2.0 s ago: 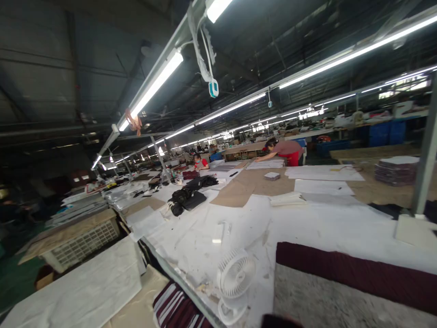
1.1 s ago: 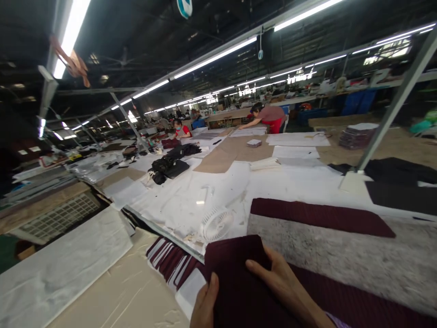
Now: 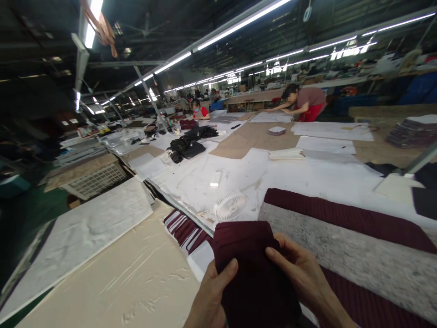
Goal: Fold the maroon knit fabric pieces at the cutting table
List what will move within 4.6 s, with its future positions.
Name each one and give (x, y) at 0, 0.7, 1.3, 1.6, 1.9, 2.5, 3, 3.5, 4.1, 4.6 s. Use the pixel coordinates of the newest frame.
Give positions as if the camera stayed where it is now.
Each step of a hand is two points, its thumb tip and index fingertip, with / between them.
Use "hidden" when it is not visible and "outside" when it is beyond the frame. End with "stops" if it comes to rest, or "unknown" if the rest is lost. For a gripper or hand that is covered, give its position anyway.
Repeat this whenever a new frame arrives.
stack of maroon knit fabric pieces: (251, 275) (253, 275) (248, 276) (248, 274) (249, 273) (248, 269) (246, 269) (246, 277) (240, 268) (237, 267)
left hand: (236, 258)/(240, 248) (239, 258)/(244, 247) (236, 261)/(234, 244) (236, 256)/(239, 246) (238, 257)/(241, 248) (236, 252)/(234, 237) (234, 254)/(232, 237) (233, 263)/(236, 252) (228, 252)/(226, 237) (225, 253)/(226, 242)
right hand: (266, 249)/(270, 256) (265, 251)/(276, 262) (266, 259)/(264, 247) (259, 258)/(252, 251) (258, 255)/(251, 247) (261, 246)/(260, 233) (258, 246)/(258, 254) (256, 255)/(256, 242) (256, 255)/(256, 266) (255, 260)/(251, 265)

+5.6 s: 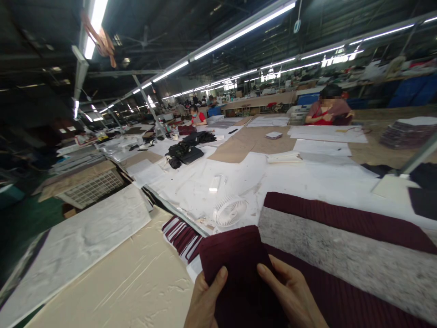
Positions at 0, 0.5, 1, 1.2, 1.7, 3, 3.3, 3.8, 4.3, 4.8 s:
stack of maroon knit fabric pieces: (238, 277) (240, 283) (239, 281) (238, 280) (237, 274) (235, 280) (241, 299) (240, 297) (228, 278) (239, 280)
left hand: (226, 264)/(226, 248) (226, 271)/(229, 259) (226, 269)/(229, 258) (224, 267)/(225, 257) (223, 262)/(226, 254) (225, 270)/(228, 255) (238, 281)/(243, 278) (239, 285)/(244, 282) (218, 268)/(219, 260) (228, 269)/(229, 257)
right hand: (257, 265)/(258, 277) (258, 256)/(256, 241) (260, 256)/(257, 242) (259, 259)/(255, 244) (250, 277)/(246, 281) (256, 262)/(251, 250) (241, 268)/(236, 258) (237, 272)/(234, 265) (251, 282)/(242, 281) (255, 270)/(244, 258)

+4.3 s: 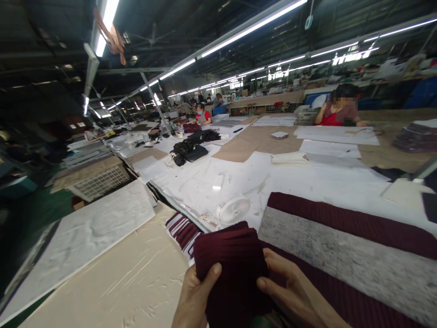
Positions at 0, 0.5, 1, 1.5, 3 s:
stack of maroon knit fabric pieces: (232, 272) (242, 274) (245, 277) (244, 281) (247, 271)
left hand: (223, 262)/(223, 254) (232, 264)/(233, 252) (206, 239)/(222, 233) (205, 243)/(220, 237) (237, 256)/(232, 238)
right hand: (256, 277)/(245, 275) (259, 266)/(248, 255) (258, 268)/(257, 274) (259, 275)/(258, 284) (259, 254)/(261, 243)

